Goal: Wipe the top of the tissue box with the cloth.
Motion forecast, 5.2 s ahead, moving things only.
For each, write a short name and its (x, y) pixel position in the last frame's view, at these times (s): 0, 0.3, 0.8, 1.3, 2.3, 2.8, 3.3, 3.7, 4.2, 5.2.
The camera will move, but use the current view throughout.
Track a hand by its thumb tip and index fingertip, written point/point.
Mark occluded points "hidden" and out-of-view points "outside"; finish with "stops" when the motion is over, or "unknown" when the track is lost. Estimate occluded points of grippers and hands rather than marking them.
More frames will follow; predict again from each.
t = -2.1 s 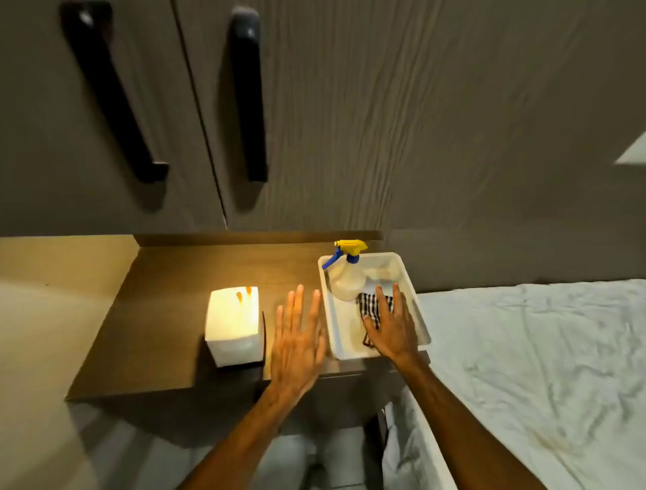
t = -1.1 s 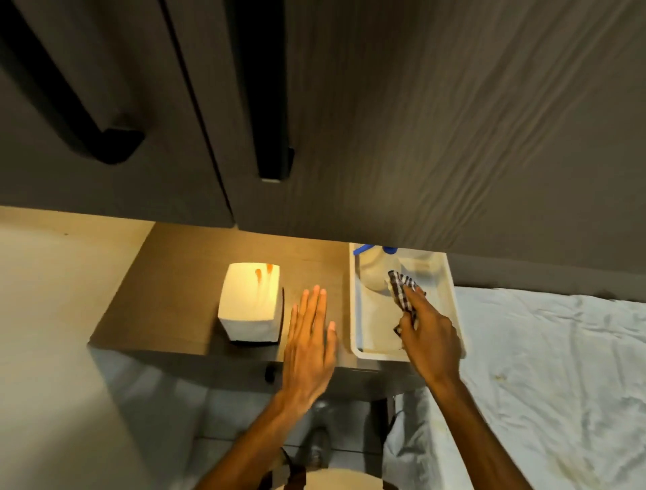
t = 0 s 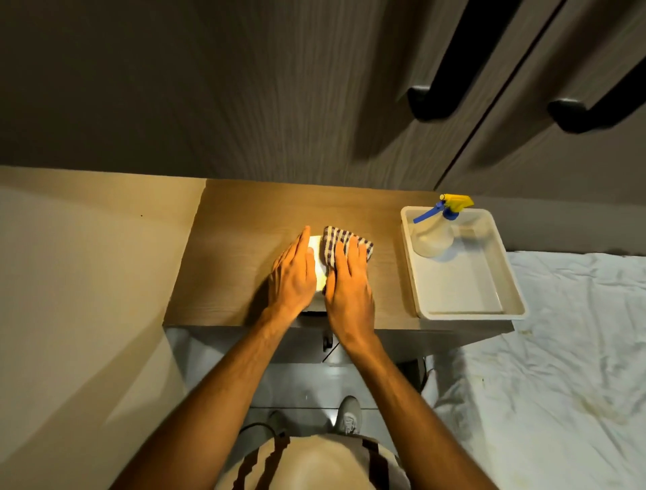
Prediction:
black-and-white checkered cloth: (345, 249) (335, 231) (343, 232) (342, 232) (347, 234) (349, 242) (349, 248) (351, 241) (352, 248) (341, 256)
right hand: (330, 268)/(345, 241) (326, 249)/(331, 223) (333, 249)/(338, 223) (332, 248)/(338, 222) (337, 253)/(345, 227) (333, 265)/(347, 234) (335, 275)/(347, 241) (337, 264)/(347, 234) (337, 274)/(349, 242) (322, 292)/(337, 249)

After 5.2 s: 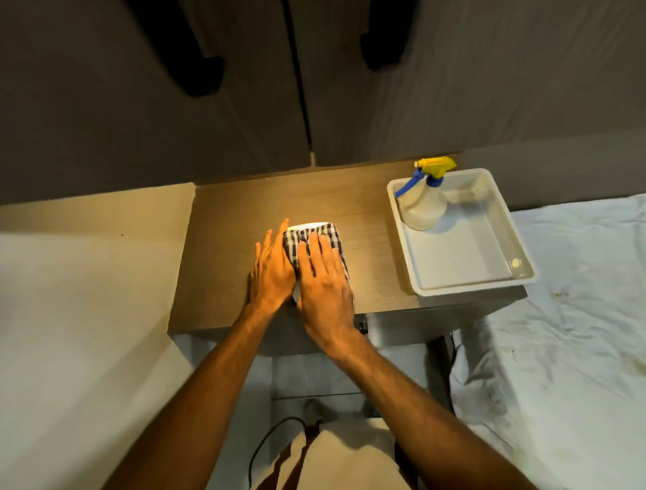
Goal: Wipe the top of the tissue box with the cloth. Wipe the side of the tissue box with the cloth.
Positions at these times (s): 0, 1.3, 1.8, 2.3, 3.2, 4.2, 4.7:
black-and-white checkered cloth: (314, 245) (345, 245) (339, 233) (336, 225) (350, 255) (340, 232) (336, 227)
left hand: (289, 245)/(284, 224) (318, 233)/(311, 217) (318, 231)/(311, 216) (321, 235)/(313, 219) (318, 232)/(313, 216) stops
right hand: (300, 283)/(307, 238) (342, 256)/(340, 241) (337, 243)/(330, 233) (336, 238)/(330, 221) (341, 262)/(339, 246) (336, 245)/(332, 233) (336, 240)/(331, 226)

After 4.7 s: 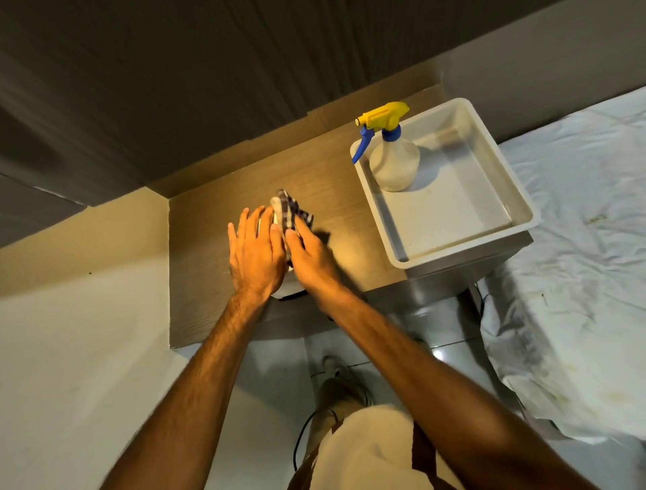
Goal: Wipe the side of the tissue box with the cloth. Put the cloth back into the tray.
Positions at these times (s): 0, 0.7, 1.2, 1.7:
black-and-white checkered cloth: (290, 215) (316, 246) (431, 164) (456, 194)
left hand: (271, 226)/(266, 209) (271, 227)/(268, 208) (287, 224)/(273, 194) (376, 243)/(354, 222)
right hand: (290, 230)/(287, 215) (310, 254)/(308, 250) (440, 183)/(430, 160) (458, 218)/(459, 197)

